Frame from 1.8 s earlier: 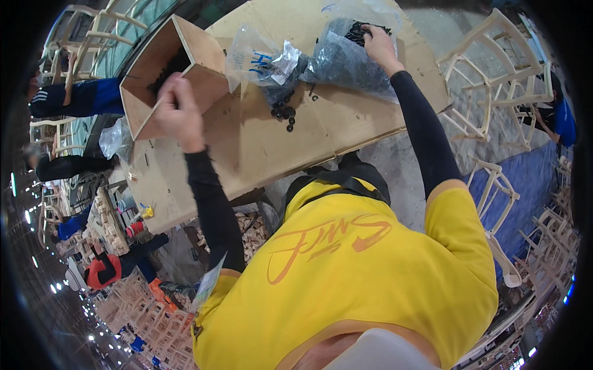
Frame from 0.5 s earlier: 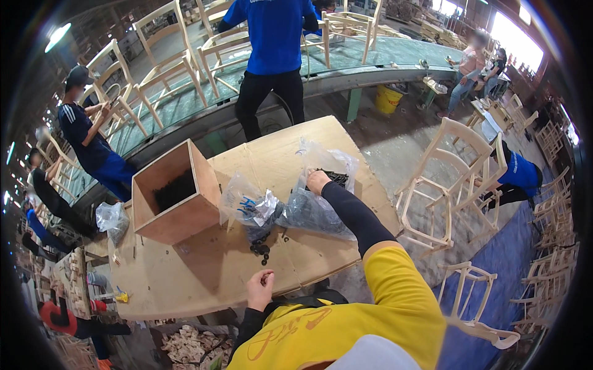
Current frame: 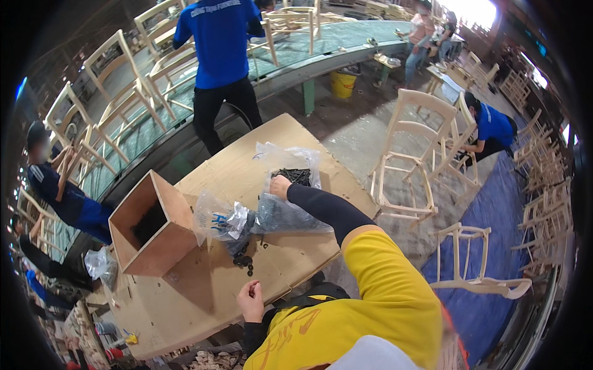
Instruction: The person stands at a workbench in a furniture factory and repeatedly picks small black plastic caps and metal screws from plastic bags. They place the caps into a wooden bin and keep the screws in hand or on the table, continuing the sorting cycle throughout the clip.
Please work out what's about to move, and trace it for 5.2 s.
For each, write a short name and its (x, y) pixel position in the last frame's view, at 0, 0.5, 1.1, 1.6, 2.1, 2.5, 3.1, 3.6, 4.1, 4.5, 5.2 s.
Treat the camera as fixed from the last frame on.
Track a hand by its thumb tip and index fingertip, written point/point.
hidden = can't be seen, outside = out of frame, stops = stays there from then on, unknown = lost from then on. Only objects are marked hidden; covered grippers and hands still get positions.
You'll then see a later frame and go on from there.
handful of black screws: hidden hidden hidden hidden hidden hidden (297, 188) (302, 183) (309, 184) (307, 181) (283, 186)
left hand: (258, 285)/(258, 283) (257, 283)/(257, 281) (250, 291)/(249, 288) (251, 288)/(250, 286) (248, 282)/(247, 280) (240, 293)/(239, 292) (246, 274)/(245, 272) (247, 279)/(247, 277) (244, 282)/(248, 277) (245, 279)/(250, 274) (245, 274)/(247, 273)
right hand: (274, 192)/(276, 192) (277, 192)/(278, 193) (285, 192)/(286, 190) (290, 190)/(287, 188) (291, 189)/(285, 186) (291, 187)/(287, 181) (300, 180)/(294, 180) (300, 175)/(296, 176) (306, 170)/(302, 173) (308, 172)/(299, 172) (285, 167)/(282, 174)

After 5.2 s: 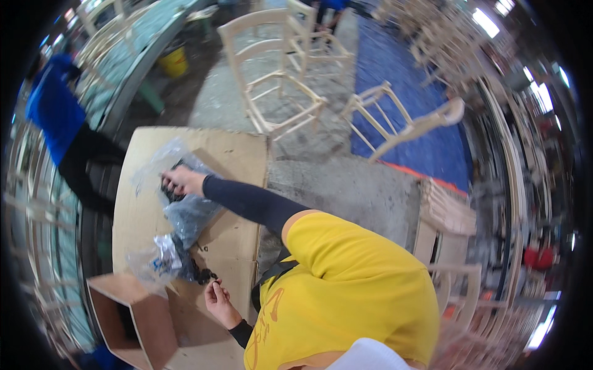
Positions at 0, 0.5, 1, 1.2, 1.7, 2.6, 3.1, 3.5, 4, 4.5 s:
handful of black screws: (173, 188) (214, 234) (213, 237) (209, 244) (201, 259) (211, 257) (211, 260) (216, 261) (216, 251) (216, 251)
left hand: (213, 283)/(214, 282) (191, 254)/(192, 248) (193, 267)/(193, 261) (192, 265)/(189, 258) (194, 272)/(190, 269) (171, 295)/(164, 284) (203, 279)/(197, 276) (165, 294)/(164, 296) (193, 283)/(188, 281) (214, 272)/(211, 271)
right hand: (162, 172)/(164, 179) (197, 219)/(200, 230) (202, 223)/(204, 235) (193, 229)/(199, 241) (185, 251)/(195, 260) (195, 248)/(196, 254) (195, 250)/(196, 256) (204, 254)/(201, 259) (209, 249)/(207, 251) (210, 253)/(206, 252)

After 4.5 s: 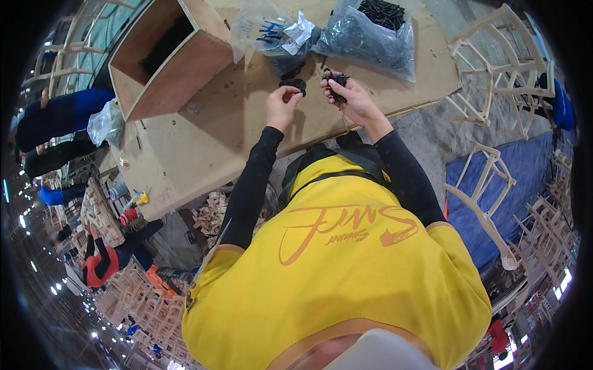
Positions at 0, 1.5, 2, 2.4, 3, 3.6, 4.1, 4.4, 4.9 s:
left hand: (301, 94)/(299, 91) (175, 17)/(173, 20) (269, 68)/(269, 62) (292, 85)/(291, 79) (273, 72)/(278, 67) (285, 72)/(285, 70) (304, 76)/(303, 80) (305, 75)/(303, 84) (305, 76)/(302, 86)
right hand: (333, 81)/(327, 76) (336, 83)/(330, 81) (333, 84)/(333, 88) (328, 88)/(328, 92) (322, 85)/(322, 90) (321, 83)/(321, 87) stops

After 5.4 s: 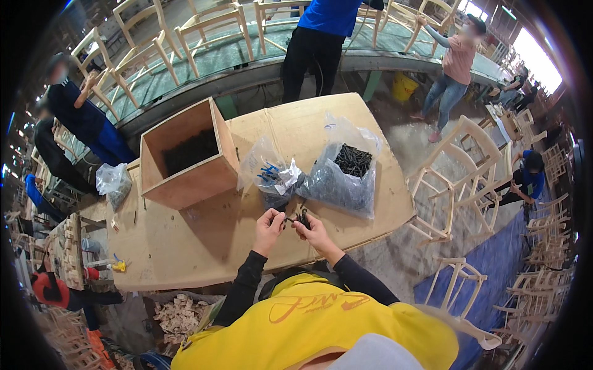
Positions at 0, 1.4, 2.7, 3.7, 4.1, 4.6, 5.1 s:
black screw: hidden hidden (293, 211) (258, 190) hidden hidden hidden
left hand: (283, 213)/(281, 222) (272, 194)/(269, 192) (285, 209)/(287, 204) (250, 181)/(247, 178) (239, 169)/(245, 161) (290, 209)/(285, 207) (291, 212)/(286, 207)
right hand: (295, 223)/(293, 222) (303, 217)/(298, 211) (298, 218)/(295, 214) (302, 213)/(297, 209) (302, 213)/(300, 209) (297, 217)/(295, 213) (296, 218)/(294, 213)

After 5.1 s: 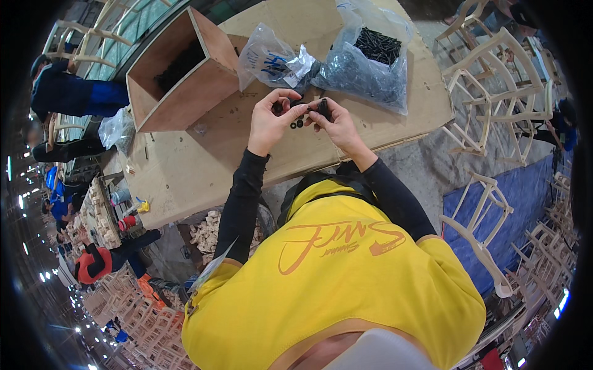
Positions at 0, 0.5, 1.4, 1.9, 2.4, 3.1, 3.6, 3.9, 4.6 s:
black screw: hidden hidden (306, 109) (306, 110) (196, 55) hidden hidden hidden hidden
black screw: hidden hidden hidden hidden (314, 105) (308, 107) (247, 71) hidden hidden
left hand: (304, 107)/(298, 101) (297, 104)/(292, 99) (296, 102)/(300, 100) (299, 109)/(300, 104) (184, 58)/(180, 56) (301, 104)/(300, 98) (235, 66)/(230, 64) (239, 73)/(234, 68) (281, 115)/(280, 114)
right hand: (312, 113)/(309, 108) (312, 113)/(307, 105) (311, 116)/(310, 113) (310, 116)/(308, 112) (315, 113)/(308, 104) (310, 116)/(304, 108) (325, 100)/(313, 103) (346, 93)/(343, 111) (342, 96)/(348, 114)

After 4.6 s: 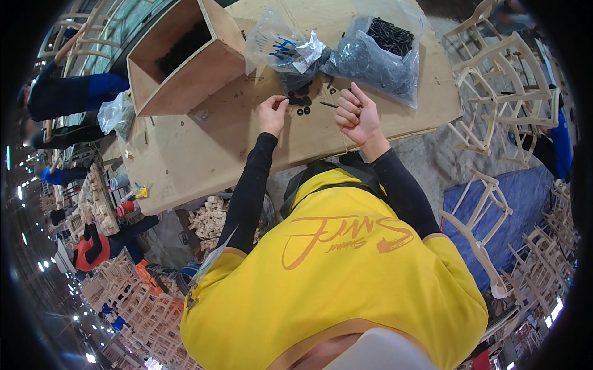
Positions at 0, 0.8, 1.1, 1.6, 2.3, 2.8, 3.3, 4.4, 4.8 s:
black screw: hidden hidden hidden hidden (342, 99) (320, 101) (311, 104) (310, 102) (300, 92)
small black washer: (287, 98) (321, 98) (320, 98) (321, 102) hidden hidden hidden hidden hidden
left hand: (287, 100)/(286, 100) (315, 101)/(319, 92) (314, 101)/(319, 93) (316, 104)/(321, 96) (254, 65)/(251, 61) (232, 56)/(229, 52) (292, 107)/(288, 106) (307, 105)/(307, 99) (291, 96)/(292, 89)
right hand: (354, 84)/(359, 103) (356, 81)/(363, 102) (357, 81)/(364, 102) (357, 82)/(365, 103) (352, 81)/(330, 87) (331, 98)/(323, 99) (322, 109)/(317, 105) (317, 109)/(314, 102) (317, 111)/(313, 99)

